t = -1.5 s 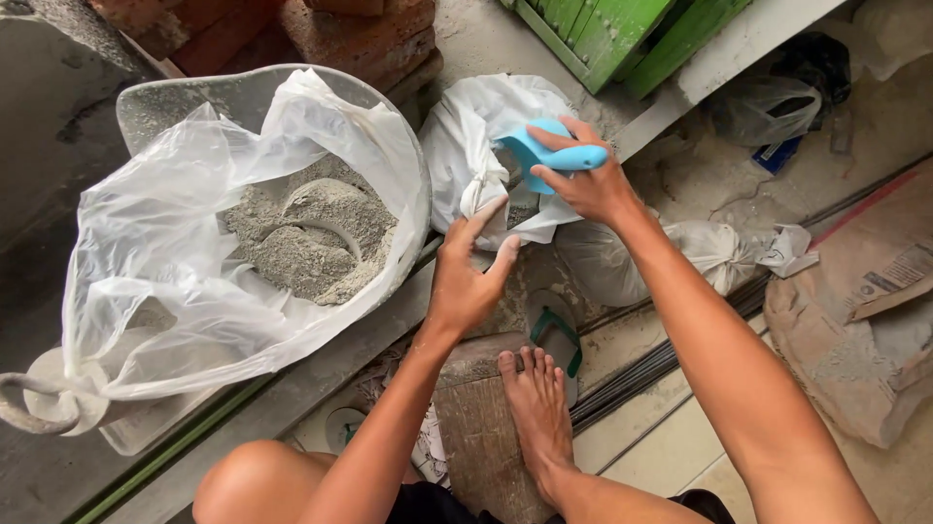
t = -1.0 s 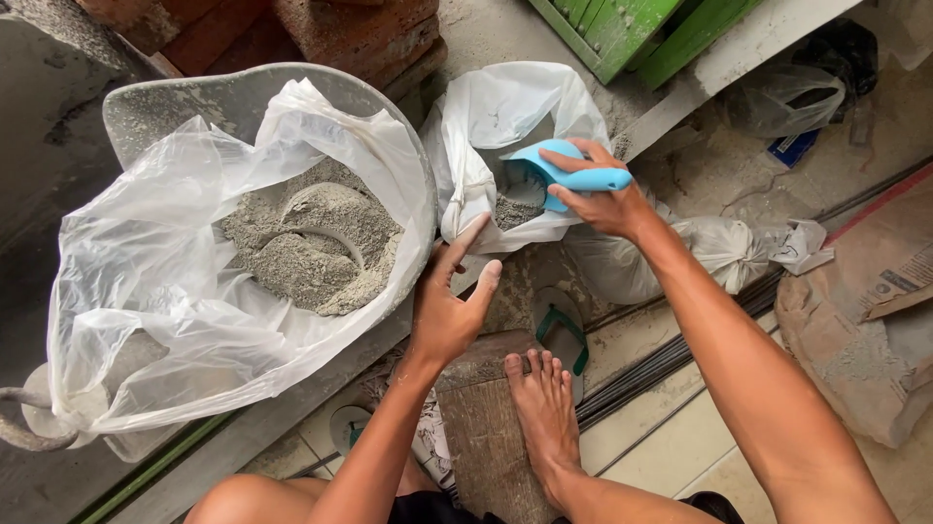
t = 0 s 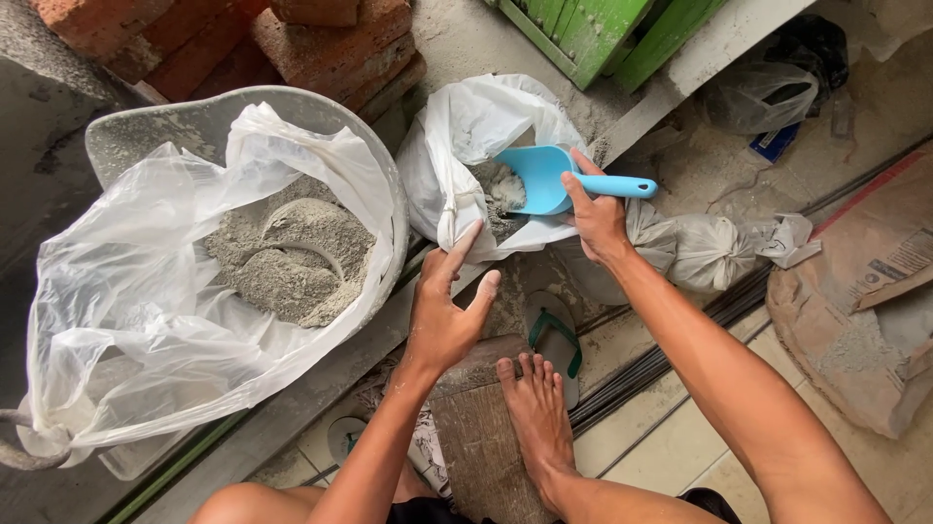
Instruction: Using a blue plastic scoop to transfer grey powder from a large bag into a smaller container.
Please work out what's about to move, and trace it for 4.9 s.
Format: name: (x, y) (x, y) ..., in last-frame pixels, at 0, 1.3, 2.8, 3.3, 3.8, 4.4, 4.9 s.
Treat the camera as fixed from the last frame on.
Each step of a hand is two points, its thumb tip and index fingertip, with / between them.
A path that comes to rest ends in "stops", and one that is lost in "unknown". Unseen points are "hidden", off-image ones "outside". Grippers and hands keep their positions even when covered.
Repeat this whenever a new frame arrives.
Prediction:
blue plastic scoop: (557, 179) (609, 163) (280, 278) (238, 276) (299, 264) (291, 268) (346, 224)
small white plastic bag of powder: (488, 163) (487, 182) (455, 245) stops
large translucent plastic bag of powder: (241, 269) (241, 269) (263, 253) (245, 266) (245, 258) (254, 243) (252, 236)
left hand: (495, 275)/(477, 218) (500, 293)/(460, 225) (126, 341)/(92, 372) outside/(31, 394) outside/(50, 370) outside/(45, 343) (253, 411)/(258, 394)
right hand: (565, 171)/(575, 148) (662, 159)/(626, 165) (276, 291)/(231, 217) (244, 311)/(178, 272) (342, 289)/(267, 274) (331, 298)/(263, 290) (382, 241)/(356, 173)

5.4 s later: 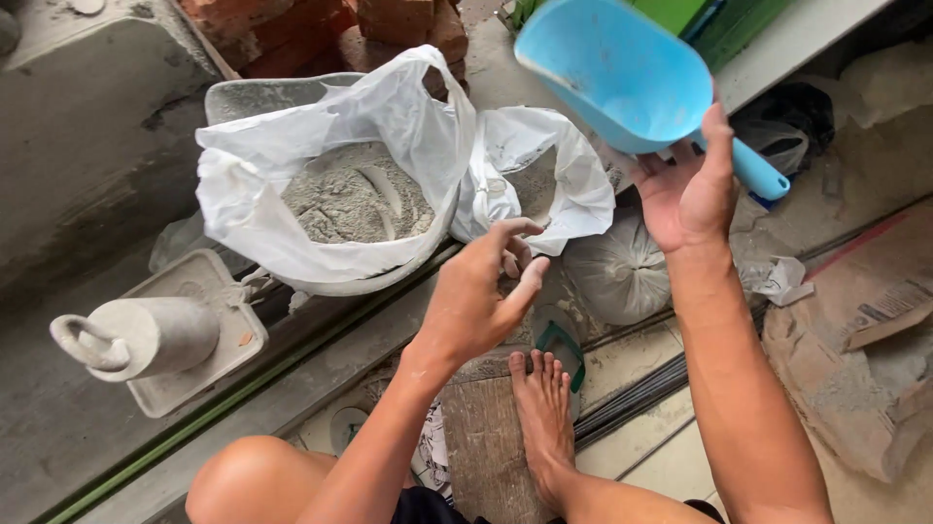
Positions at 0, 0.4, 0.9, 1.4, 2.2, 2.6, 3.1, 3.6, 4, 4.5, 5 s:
blue plastic scoop: (641, 90) (590, 175) (573, 149) (562, 137) (547, 145) (540, 155) (567, 170) (585, 179) (606, 171) (666, 85) (510, 114)
small white plastic bag of powder: (532, 178) (523, 167) (525, 163) (520, 153) (520, 148) (519, 156) (516, 158) (517, 152) (520, 161) (480, 201) (480, 201)
left hand: (540, 265)/(536, 235) (548, 260)/(515, 204) (517, 197)/(472, 195) (513, 194)/(476, 184) (519, 201)/(473, 173) (511, 209)/(465, 183) (521, 211)/(470, 169) (524, 212)/(476, 160) (504, 193)/(473, 162) (495, 199)/(436, 125) (210, 209)/(92, 172)
right hand: (713, 117)/(693, 86) (603, 168)/(612, 143) (564, 169)/(551, 145) (553, 158)/(542, 136) (545, 137)/(546, 120) (549, 144)/(553, 131) (596, 162)/(595, 152) (628, 173)/(611, 170) (661, 155)/(626, 157) (750, 65)/(674, 51) (572, 75)/(523, 60)

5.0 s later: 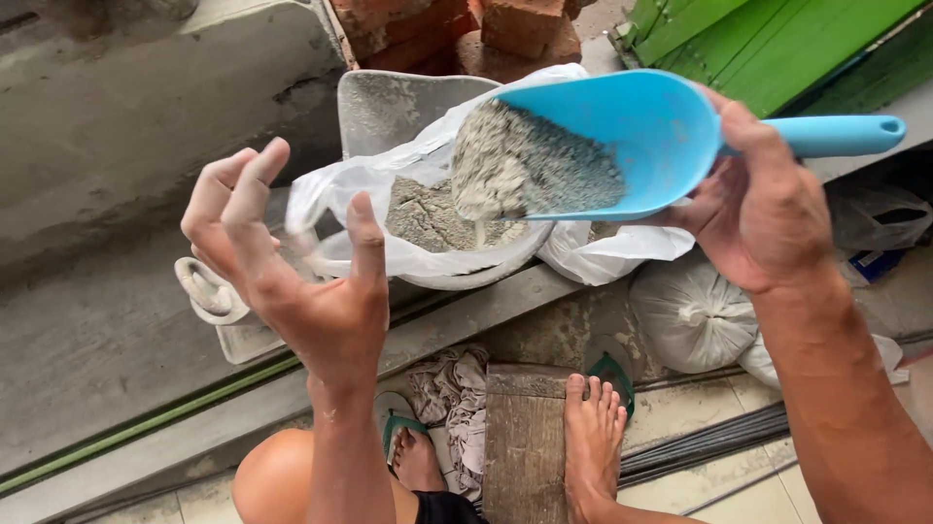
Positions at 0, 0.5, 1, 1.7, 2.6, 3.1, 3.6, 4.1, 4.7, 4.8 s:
blue plastic scoop: (641, 143) (515, 165) (454, 158) (467, 158) (459, 163) (459, 191) (451, 201) (464, 159) (510, 120) (552, 96)
large translucent plastic bag of powder: (423, 201) (434, 200) (447, 204) (448, 197) (423, 202) (445, 197) (443, 186) (447, 186) (439, 184) (439, 184)
left hand: (360, 193)/(276, 144) (325, 202)/(359, 194) (396, 176)/(286, 114) (367, 190)/(383, 210) (300, 198)/(321, 188) (327, 200)/(315, 160) (338, 189)/(320, 148) (338, 194)/(317, 161) (302, 186)/(296, 156) (297, 189)/(287, 158)
right hand: (727, 115)/(665, 91) (515, 156)/(501, 121) (440, 169)/(413, 136) (468, 157)/(443, 122) (476, 152)/(445, 129) (462, 217)/(424, 195) (465, 220)/(430, 195) (476, 196)/(437, 175) (535, 122)/(506, 61) (609, 78)/(579, 12)

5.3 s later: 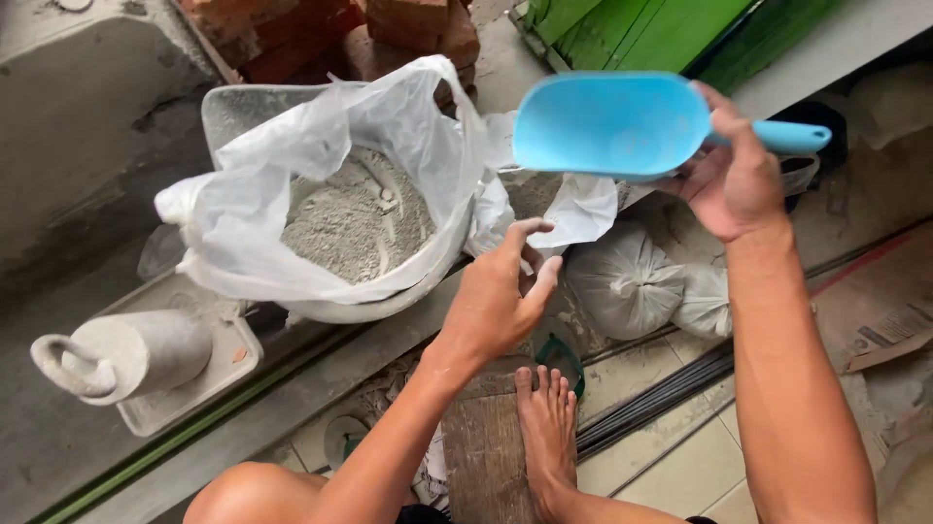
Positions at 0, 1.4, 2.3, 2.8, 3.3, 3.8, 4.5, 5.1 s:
blue plastic scoop: (641, 127) (576, 133) (574, 152) (547, 153) (558, 170) (608, 178) (665, 114) (516, 112)
small white plastic bag of powder: (542, 196) (528, 175) (526, 184) (528, 184) (521, 187) (536, 183) (536, 208) (536, 208)
left hand: (554, 261)/(548, 231) (528, 323)/(496, 273) (535, 327)/(506, 284) (535, 328)/(505, 295) (538, 309)/(492, 263) (537, 293)/(479, 238) (509, 255)/(528, 230) (297, 239)/(209, 176)
right hand: (715, 118)/(688, 88) (562, 137)/(580, 113) (577, 150)/(580, 134) (548, 150)/(546, 133) (587, 163)/(582, 153) (661, 175)/(641, 169) (759, 95)/(697, 86) (628, 58)/(562, 47)

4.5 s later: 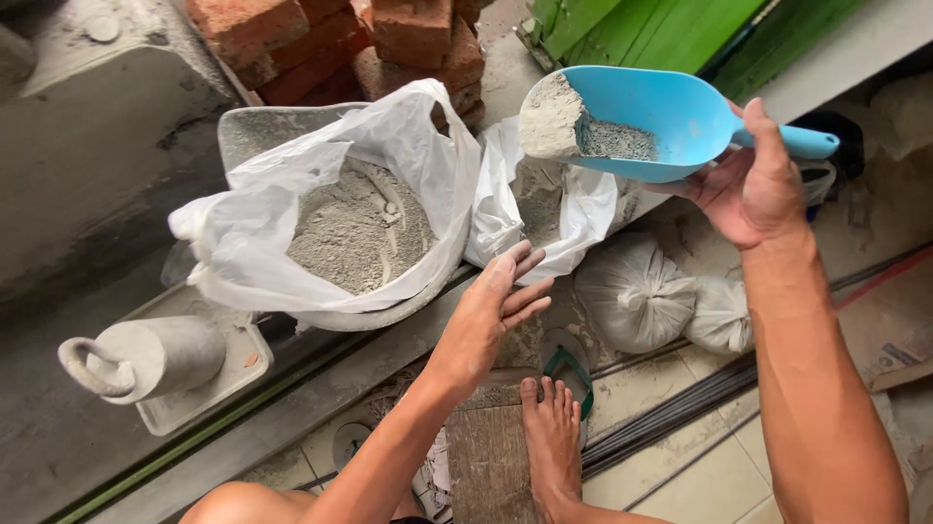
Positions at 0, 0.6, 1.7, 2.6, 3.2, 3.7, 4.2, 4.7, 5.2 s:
blue plastic scoop: (663, 125) (507, 126) (323, 191) (346, 192) (343, 192) (348, 193) (320, 156) (464, 91) (670, 115)
large translucent plastic bag of powder: (343, 215) (343, 215) (328, 235) (318, 229) (328, 232) (331, 234) (334, 228) (334, 216) (334, 216)
left hand: (503, 263)/(526, 240) (295, 246)/(218, 188) (182, 246)/(83, 242) (125, 245)/(185, 266) (118, 237)/(183, 246) (121, 245)/(183, 247) (139, 252)/(182, 242) (28, 297)/(56, 301) (542, 307)/(530, 247)
right hand: (755, 106)/(696, 97) (609, 73)/(552, 63) (315, 216)/(293, 186) (345, 211)/(312, 164) (364, 218)/(322, 179) (365, 205)/(320, 176) (346, 191)/(291, 162) (518, 61)/(506, 12) (739, 124)/(723, 112)

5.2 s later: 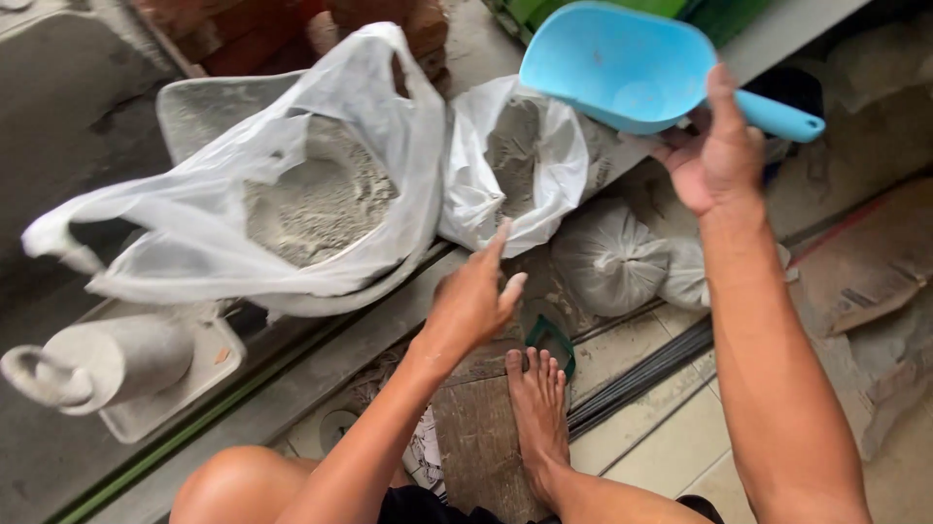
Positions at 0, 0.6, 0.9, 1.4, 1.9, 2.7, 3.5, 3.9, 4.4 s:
blue plastic scoop: (641, 73) (546, 129) (556, 108) (508, 155) (519, 160) (554, 168) (637, 123) (667, 65) (484, 102)
small white plastic bag of powder: (516, 163) (502, 157) (502, 152) (511, 144) (508, 146) (503, 154) (503, 167) (511, 198) (511, 198)
left hand: (524, 278)/(508, 218) (509, 238)/(484, 225) (510, 232)/(462, 195) (552, 212)/(499, 173) (559, 199)/(493, 138) (541, 202)/(483, 178) (516, 168)/(519, 154) (474, 176)/(455, 124) (72, 317)/(40, 184)
right hand: (710, 78)/(693, 68) (548, 133)/(553, 111) (547, 119)/(553, 94) (500, 163)/(491, 142) (521, 156)/(522, 138) (593, 163)/(584, 149) (707, 121)/(676, 99) (783, 65)/(725, 26) (591, 86)/(536, 37)

